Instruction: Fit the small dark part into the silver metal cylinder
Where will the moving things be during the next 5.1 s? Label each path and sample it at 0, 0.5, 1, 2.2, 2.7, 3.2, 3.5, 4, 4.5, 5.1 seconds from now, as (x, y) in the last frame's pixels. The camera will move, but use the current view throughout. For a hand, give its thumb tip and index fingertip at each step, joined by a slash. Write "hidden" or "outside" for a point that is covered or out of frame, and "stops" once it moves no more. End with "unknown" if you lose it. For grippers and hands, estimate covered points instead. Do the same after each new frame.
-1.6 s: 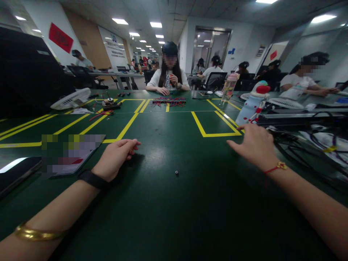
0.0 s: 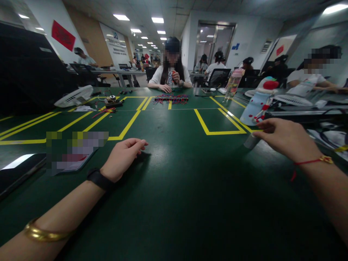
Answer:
silver metal cylinder: (251, 141) (251, 141) (251, 141) (185, 164) (188, 164) (195, 160) (245, 138) hidden hidden hidden
small dark ring-shaped part: hidden hidden hidden (186, 160) (182, 158) (182, 172) stops
left hand: (147, 142)/(148, 145) (147, 142)/(148, 145) (147, 142)/(148, 145) (172, 154)/(177, 152) (182, 160)/(183, 159) (182, 169)/(180, 164) (144, 137)/(148, 144) stops
right hand: (256, 133)/(257, 128) (257, 133)/(259, 128) (252, 136)/(260, 133) (188, 176)/(186, 152) (189, 175)/(187, 159) (195, 167)/(193, 150) (238, 140)/(245, 134) (200, 156)/(193, 138) (234, 130)/(229, 126) (230, 135)/(232, 124)

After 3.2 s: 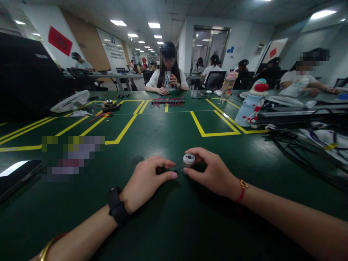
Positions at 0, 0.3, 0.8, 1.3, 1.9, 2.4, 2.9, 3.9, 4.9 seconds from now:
silver metal cylinder: (189, 162) (238, 139) hidden hidden hidden (246, 136) (246, 136) (243, 139) (181, 168)
left hand: (177, 171)/(175, 165) (140, 140)/(144, 147) (139, 138)/(144, 147) (139, 139)/(143, 147) (138, 139)/(143, 147) (138, 139)/(143, 147) (139, 139)/(142, 147) (139, 140)/(143, 147) (179, 161)/(183, 159)
right hand: (189, 168)/(188, 152) (232, 140)/(239, 135) (195, 158)/(188, 141) (228, 131)/(223, 128) (224, 136)/(225, 126) (218, 140)/(212, 138) (253, 129)/(249, 129) (245, 135)/(249, 127) (182, 180)/(180, 157)

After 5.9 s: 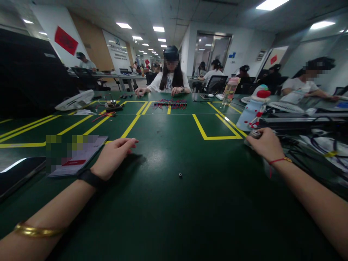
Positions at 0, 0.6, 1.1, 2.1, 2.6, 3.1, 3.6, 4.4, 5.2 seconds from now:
silver metal cylinder: (253, 137) (250, 141) (250, 141) (250, 141) (250, 140) (251, 141) (213, 145) (181, 164) (180, 152)
small dark ring-shaped part: hidden hidden hidden hidden hidden hidden hidden (181, 160) (180, 146)
left hand: (138, 140)/(139, 143) (138, 142)/(139, 146) (140, 144)/(141, 147) (138, 146)/(137, 149) (139, 147)/(139, 149) (139, 147)/(137, 151) (149, 146)/(150, 147) (177, 155)/(183, 154) (179, 142)/(180, 144)
right hand: (246, 136)/(255, 132) (197, 164)/(191, 165) (258, 133)/(255, 131) (254, 135)/(256, 131) (248, 138)/(254, 132) (248, 140)/(255, 133) (216, 147)/(217, 136) (181, 172)/(182, 153) (179, 159)/(178, 147)

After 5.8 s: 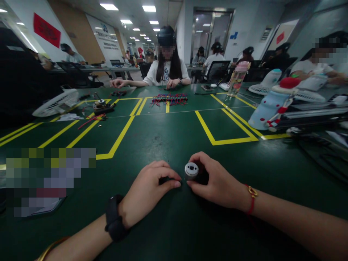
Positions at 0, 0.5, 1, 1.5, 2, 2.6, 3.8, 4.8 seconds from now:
silver metal cylinder: (191, 172) (265, 141) (279, 145) stops
left hand: (181, 181)/(182, 182) (141, 156)/(144, 157) (143, 159)/(144, 159) (144, 159)/(145, 160) (145, 161)/(146, 162) stops
right hand: (193, 184)/(189, 167) (255, 143)/(264, 136) (194, 185)/(188, 170) (277, 131)/(275, 129) (290, 131)/(286, 132) (286, 137)/(284, 135) (290, 138)/(285, 136) (281, 146)/(283, 137)

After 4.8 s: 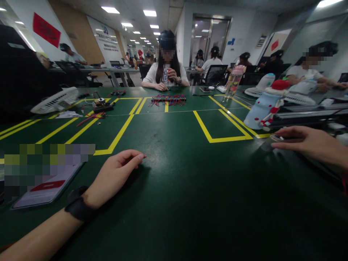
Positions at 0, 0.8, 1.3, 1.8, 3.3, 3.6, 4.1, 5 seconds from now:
silver metal cylinder: (271, 143) (181, 170) (185, 172) (213, 151) (268, 146) (268, 146) (267, 147) (183, 170)
small dark ring-shaped part: hidden (182, 165) (177, 166) (177, 176) hidden hidden hidden (183, 165)
left hand: (145, 156)/(145, 158) (180, 161)/(184, 161) (177, 167)/(178, 166) (157, 163)/(159, 162) (142, 158)/(145, 161) (142, 159)/(145, 161) (142, 159)/(145, 162) (151, 160)/(152, 162)
right hand: (273, 143)/(275, 135) (182, 184)/(180, 161) (186, 184)/(185, 168) (213, 159)/(212, 144) (276, 141)/(277, 139) (275, 140)/(279, 139) (269, 147)/(276, 141) (183, 187)/(183, 161)

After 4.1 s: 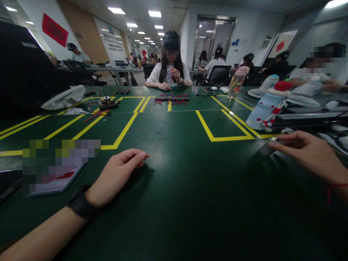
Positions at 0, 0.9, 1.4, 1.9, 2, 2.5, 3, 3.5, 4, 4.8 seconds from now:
silver metal cylinder: (269, 147) (186, 165) (187, 165) (191, 162) (201, 155) (275, 147) stops
small dark ring-shaped part: hidden (186, 160) (188, 159) (184, 169) (183, 170) (183, 170) hidden hidden hidden hidden
left hand: (146, 154)/(149, 157) (155, 155)/(155, 157) (187, 155)/(188, 157) (182, 167)/(184, 166) (174, 161)/(175, 157) (144, 157)/(145, 159) (143, 158)/(145, 160) stops
right hand: (271, 147)/(278, 142) (185, 181)/(186, 157) (187, 178)/(185, 152) (192, 170)/(188, 154) (202, 163)/(200, 147) (256, 151)/(268, 131) (214, 153)/(211, 152) (280, 140)/(281, 138) (284, 140)/(287, 140) (284, 140)/(286, 141)

